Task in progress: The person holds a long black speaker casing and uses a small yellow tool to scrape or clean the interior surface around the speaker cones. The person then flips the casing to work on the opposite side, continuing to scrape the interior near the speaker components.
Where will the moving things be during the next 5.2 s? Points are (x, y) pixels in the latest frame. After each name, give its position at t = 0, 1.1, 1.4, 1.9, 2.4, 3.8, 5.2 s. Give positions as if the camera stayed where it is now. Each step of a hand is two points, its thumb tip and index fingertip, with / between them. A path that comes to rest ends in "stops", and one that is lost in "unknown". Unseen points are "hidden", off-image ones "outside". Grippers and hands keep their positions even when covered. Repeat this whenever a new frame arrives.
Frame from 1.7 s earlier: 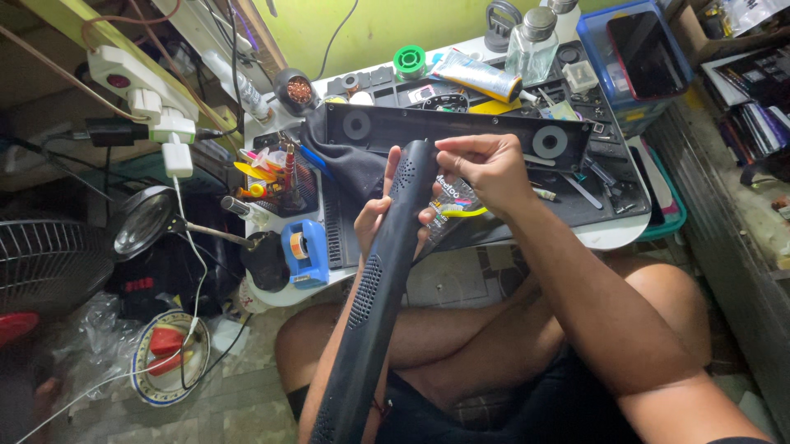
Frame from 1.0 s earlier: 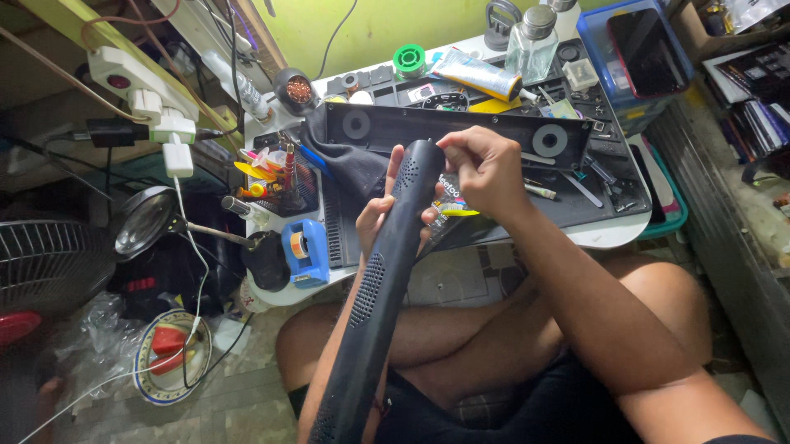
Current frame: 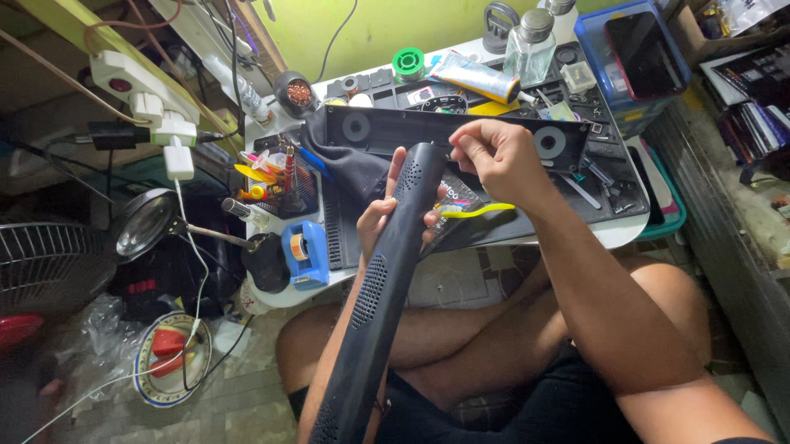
right hand: (463, 136)/(452, 148) (472, 121)/(475, 149) (457, 140)/(454, 129) (477, 126)/(487, 112) (480, 120)/(504, 88) (439, 148)/(446, 158) (446, 148)/(446, 163)

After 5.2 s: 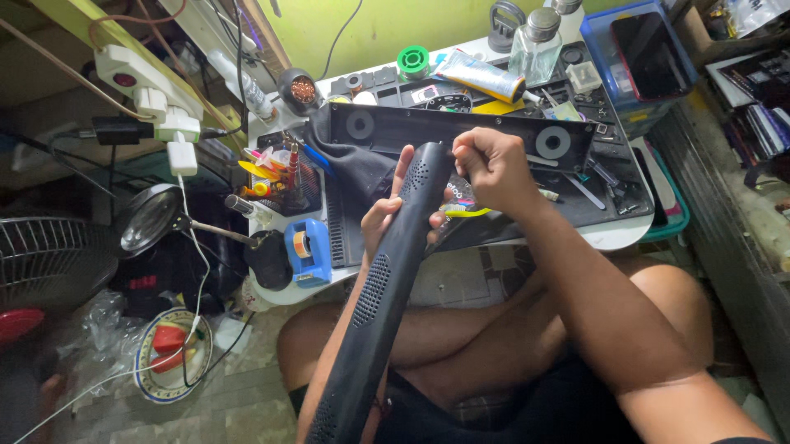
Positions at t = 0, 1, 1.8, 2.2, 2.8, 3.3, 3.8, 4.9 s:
long black speaker casing with drivers: (381, 294) (381, 294) (387, 294) (389, 292) (395, 297) (398, 307) (419, 294) (411, 287)
yellow toothbrush: (470, 213) (470, 213) (470, 213) (476, 216) (460, 212) (466, 173) (465, 176) (474, 159)
left hand: (397, 205)/(405, 151) (396, 204)/(405, 149) (408, 197)/(412, 147) (392, 187)/(410, 142) (388, 183)/(385, 135) (393, 189)/(392, 142) (421, 179)/(407, 126) (379, 189)/(417, 149)
right hand: (450, 147)/(450, 162) (451, 142)/(448, 162) (482, 119)/(553, 51) (477, 178)/(455, 178) (465, 219)/(460, 205) (452, 168)/(438, 160) (425, 171)/(449, 164) (449, 147)/(443, 165)

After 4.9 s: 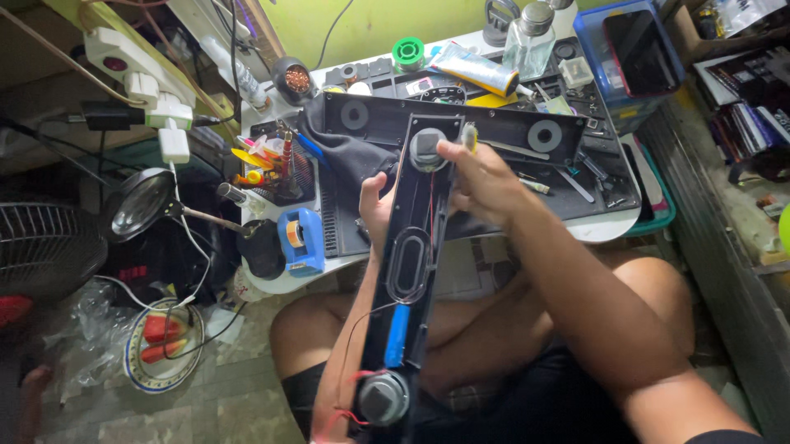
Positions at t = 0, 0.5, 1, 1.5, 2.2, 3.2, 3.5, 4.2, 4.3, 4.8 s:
yellow toothbrush: (470, 141) (486, 144) (472, 149) (436, 164) (422, 155) (446, 113) (446, 131) (418, 153) (409, 182) (432, 159)
left hand: (376, 174)/(414, 137) (404, 177)/(404, 134) (396, 164)/(408, 129) (405, 170)/(414, 135) (406, 169)/(415, 136) (392, 161)/(416, 133) (392, 164)/(413, 135) (381, 159)/(411, 136) (379, 158)/(411, 136) (400, 164)/(411, 135)
right hand: (446, 134)/(439, 152) (446, 162)/(462, 109) (440, 163)/(440, 126) (447, 162)/(432, 159) (436, 140)/(427, 151) (458, 121)/(445, 134) (460, 123)/(448, 130) (428, 145)/(425, 147) (415, 171)/(415, 177) (451, 146)/(438, 149)

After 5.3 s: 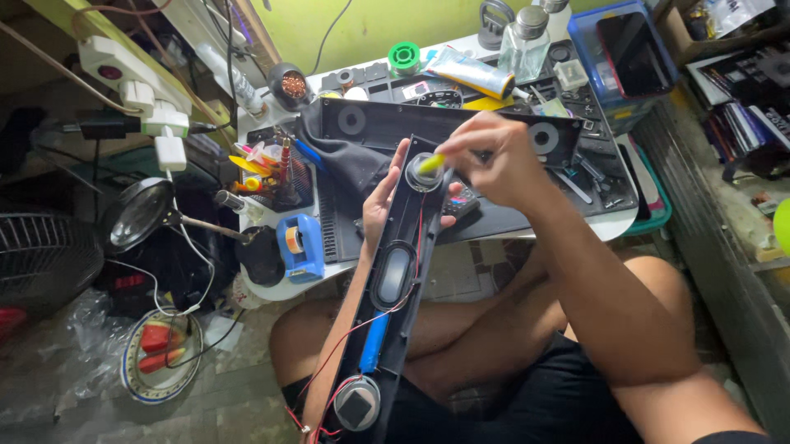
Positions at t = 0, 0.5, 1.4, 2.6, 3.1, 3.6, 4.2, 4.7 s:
long black speaker casing with drivers: (393, 279) (387, 278) (393, 279) (396, 282) (396, 281) (397, 285) (425, 284) (429, 287)
yellow toothbrush: (439, 160) (448, 165) (454, 166) (444, 143) (442, 149) (442, 160) (445, 165) (450, 162)
left hand: (395, 172)/(405, 142) (392, 180)/(401, 143) (391, 176)/(404, 142) (401, 181)/(406, 146) (397, 182)/(400, 145) (399, 185)/(402, 145) (405, 180)/(401, 149) (424, 195)/(407, 142)
right hand: (443, 158)/(444, 157) (449, 166)/(450, 166) (460, 162)/(455, 167) (439, 145)/(432, 147) (448, 151)/(442, 152) (448, 170)/(443, 162) (450, 171)/(442, 169) (457, 167)/(447, 170)

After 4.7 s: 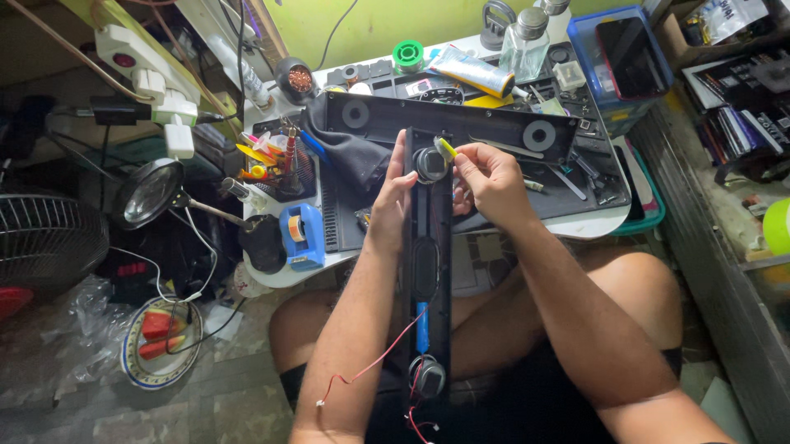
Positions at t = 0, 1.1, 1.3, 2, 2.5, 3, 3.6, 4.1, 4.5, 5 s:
yellow toothbrush: (451, 152) (462, 171) (466, 168) (460, 158) stops
left hand: (424, 180)/(410, 130) (420, 169)/(411, 136) (423, 170)/(416, 133) (423, 170)/(418, 129) (427, 169)/(417, 125) (410, 164)/(412, 127) stops

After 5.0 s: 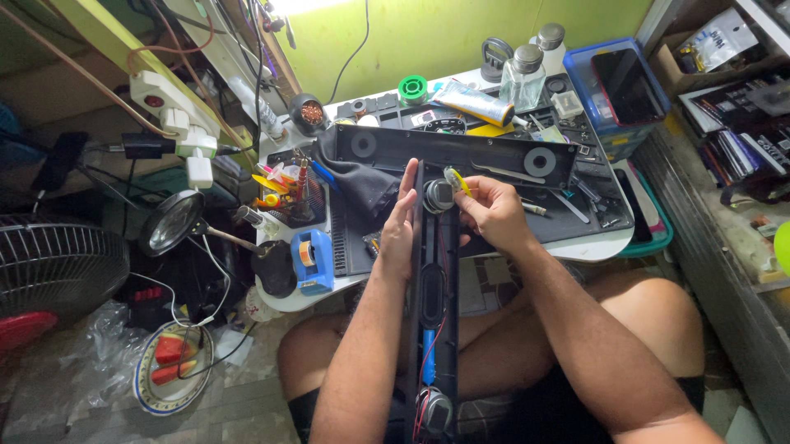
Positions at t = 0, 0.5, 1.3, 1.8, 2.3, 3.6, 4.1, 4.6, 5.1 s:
yellow toothbrush: (463, 185) (462, 185) (461, 185) (462, 185) (462, 184) (427, 215) (426, 249) (430, 265) (414, 278)
right hand: (454, 193)/(450, 190) (454, 193)/(450, 189) (454, 193)/(450, 189) (454, 194)/(450, 190) (455, 193)/(451, 188) (430, 201)/(429, 205) (437, 236)/(435, 240) (432, 264)/(434, 266) (415, 283)/(414, 289)

